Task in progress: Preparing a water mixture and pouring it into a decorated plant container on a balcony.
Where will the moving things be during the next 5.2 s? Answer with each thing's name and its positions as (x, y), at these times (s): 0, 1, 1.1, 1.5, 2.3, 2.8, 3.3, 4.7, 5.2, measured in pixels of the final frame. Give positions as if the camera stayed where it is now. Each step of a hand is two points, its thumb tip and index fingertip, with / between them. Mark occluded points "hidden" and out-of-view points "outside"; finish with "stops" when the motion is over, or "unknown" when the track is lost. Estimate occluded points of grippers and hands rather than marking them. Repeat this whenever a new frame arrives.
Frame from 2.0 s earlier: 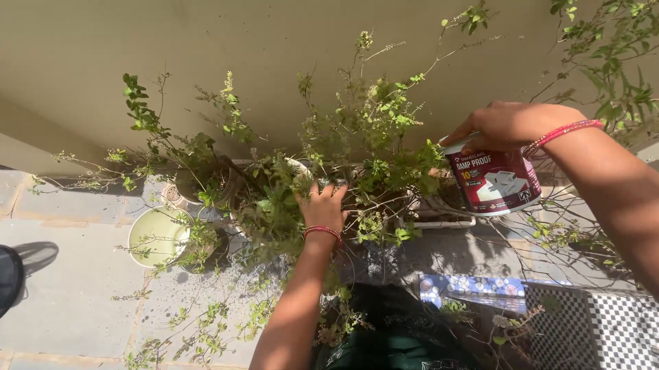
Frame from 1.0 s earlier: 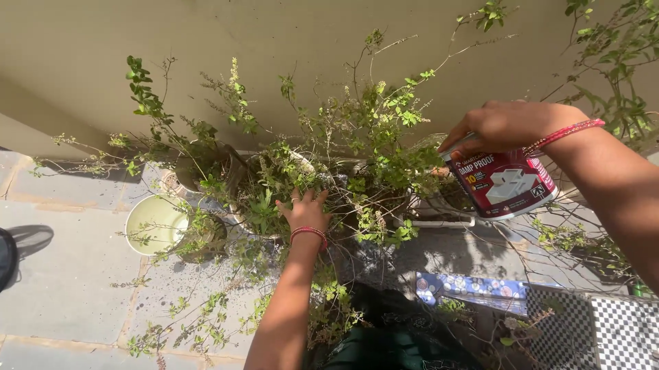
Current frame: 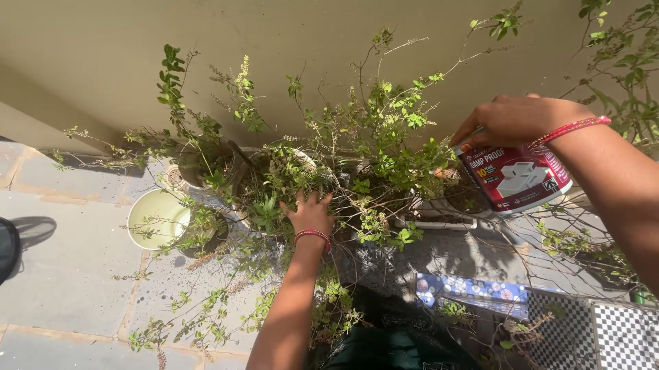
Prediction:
small maroon Damp Proof paint tub: (513, 171) (513, 167) (512, 166) (508, 166) (511, 162) (474, 146) (360, 179) outside outside
left hand: (335, 221)/(330, 195) (334, 220)/(328, 194) (334, 221)/(328, 194) (335, 221)/(327, 195) (333, 221)/(328, 195) (339, 220)/(335, 188) (321, 224)/(310, 194) outside outside
right hand: (461, 152)/(451, 142) (459, 153)/(447, 140) (459, 154)/(447, 142) (456, 153)/(445, 141) (456, 150)/(448, 143) (453, 142)/(431, 129) (369, 184)/(328, 163) outside outside

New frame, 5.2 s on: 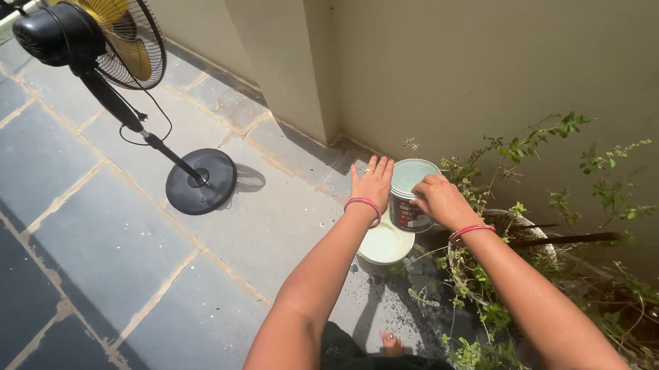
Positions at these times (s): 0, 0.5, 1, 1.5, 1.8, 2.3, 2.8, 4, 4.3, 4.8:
small maroon Damp Proof paint tub: (414, 195) (385, 234) (372, 248) (374, 254) (380, 254) (388, 230) (411, 207) (537, 266) (626, 350) outside
left hand: (380, 189)/(388, 164) (361, 227)/(369, 212) (356, 258)/(358, 230) (361, 259)/(360, 228) (362, 260)/(361, 232) (353, 252)/(348, 236) (396, 211)/(395, 190) (510, 258)/(533, 235) (592, 335)/(615, 307) outside
right hand: (414, 206)/(417, 196) (383, 249)/(386, 247) (377, 249)/(378, 235) (372, 255)/(386, 242) (375, 264)/(380, 261) (381, 243)/(384, 242) (411, 230)/(410, 224) (525, 331)/(565, 302) outside outside

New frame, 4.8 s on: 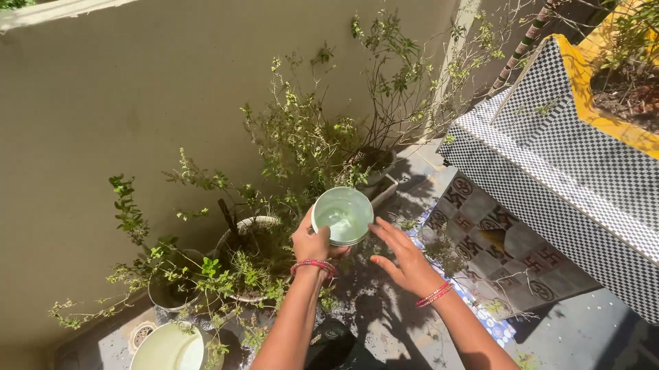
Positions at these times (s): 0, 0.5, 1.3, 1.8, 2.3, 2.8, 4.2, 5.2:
small maroon Damp Proof paint tub: (342, 217) (397, 139) (393, 136) (394, 122) (400, 119) (382, 96) (379, 74) (377, 74)
left hand: (327, 228)/(321, 202) (380, 150)/(376, 132) (344, 164)/(325, 149) (326, 177)/(319, 164) (328, 183)/(319, 168) (329, 181)/(321, 168) stops
right hand: (373, 260)/(371, 225) (417, 158)/(412, 135) (389, 133)/(378, 133) (393, 119)/(379, 121) (385, 116)/(374, 117) (381, 83)/(375, 79) (390, 48)/(385, 50) (390, 48)/(385, 51)

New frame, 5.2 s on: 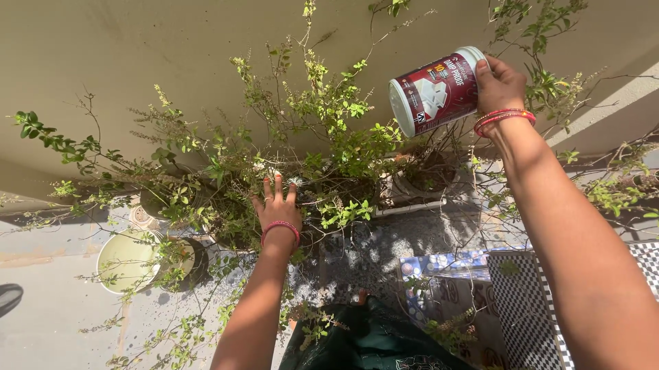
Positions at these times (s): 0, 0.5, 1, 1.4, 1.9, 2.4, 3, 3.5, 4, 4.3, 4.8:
small maroon Damp Proof paint tub: (440, 91) (433, 102) (410, 109) (406, 122) (345, 136) (297, 127) (299, 129) (283, 144) (365, 207) (360, 223) (315, 259)
left hand: (295, 213)/(292, 183) (292, 214)/(292, 186) (290, 218)/(288, 189) (285, 225)/(286, 194) (280, 225)/(285, 195) (276, 225)/(283, 196) (278, 225)/(284, 197) (281, 226)/(284, 196) (309, 223)/(310, 195) (336, 238)/(325, 191) (307, 312)/(279, 259)
right hand: (482, 59)/(475, 57) (457, 75)/(464, 62) (437, 83)/(443, 67) (431, 96)/(435, 83) (382, 105)/(380, 93) (339, 93)/(332, 90) (344, 97)/(338, 93) (317, 115)/(314, 99) (372, 203)/(381, 188) (380, 228)/(386, 215) (337, 273)/(337, 261)

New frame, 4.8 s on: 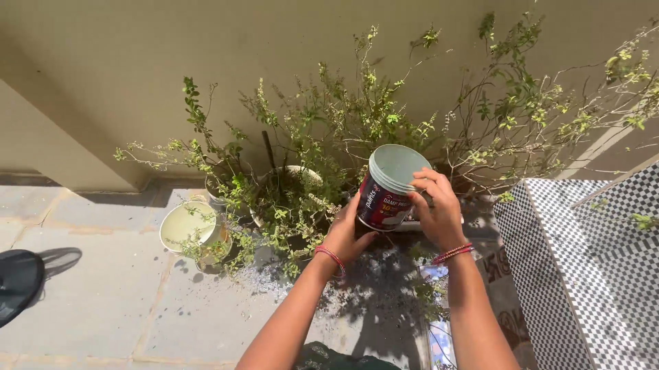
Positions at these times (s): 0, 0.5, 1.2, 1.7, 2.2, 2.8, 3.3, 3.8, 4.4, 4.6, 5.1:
small maroon Damp Proof paint tub: (392, 188) (221, 221) (103, 228) (54, 170) (99, 151) (164, 208) (188, 229) (237, 254) (239, 249) (233, 239) (183, 213)
left hand: (375, 236)/(360, 191) (230, 269)/(197, 233) (120, 265)/(92, 241) (97, 211)/(72, 188) (112, 179)/(107, 155) (147, 224)/(155, 200) (178, 252)/(179, 234) (189, 255)/(186, 238) (194, 256)/(189, 238) (196, 257)/(190, 239) (170, 260)/(163, 257)
right hand: (411, 195)/(413, 185) (230, 223)/(229, 214) (93, 224)/(93, 216) (63, 164)/(64, 157) (107, 151)/(110, 145) (166, 210)/(174, 206) (192, 232)/(196, 221) (247, 252)/(254, 243) (240, 246)/(253, 242) (231, 248)/(236, 244) (181, 226)/(183, 220)

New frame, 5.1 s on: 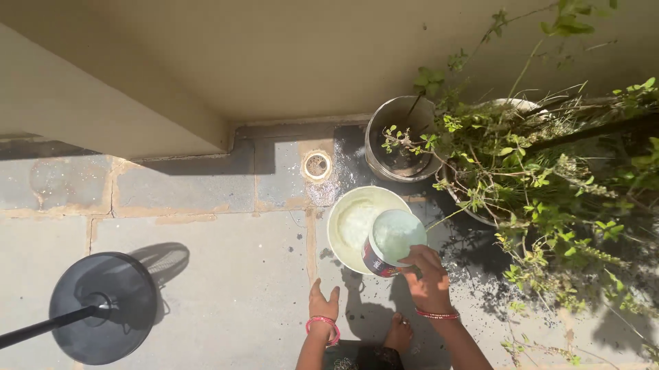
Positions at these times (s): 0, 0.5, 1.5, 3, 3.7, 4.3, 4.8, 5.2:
small maroon Damp Proof paint tub: (393, 244) (408, 265) outside hidden hidden hidden hidden hidden
left hand: (337, 288)/(317, 278) (352, 252)/(379, 254) outside/(482, 309) outside unknown
right hand: (402, 269)/(405, 259) (444, 321)/(452, 310) unknown

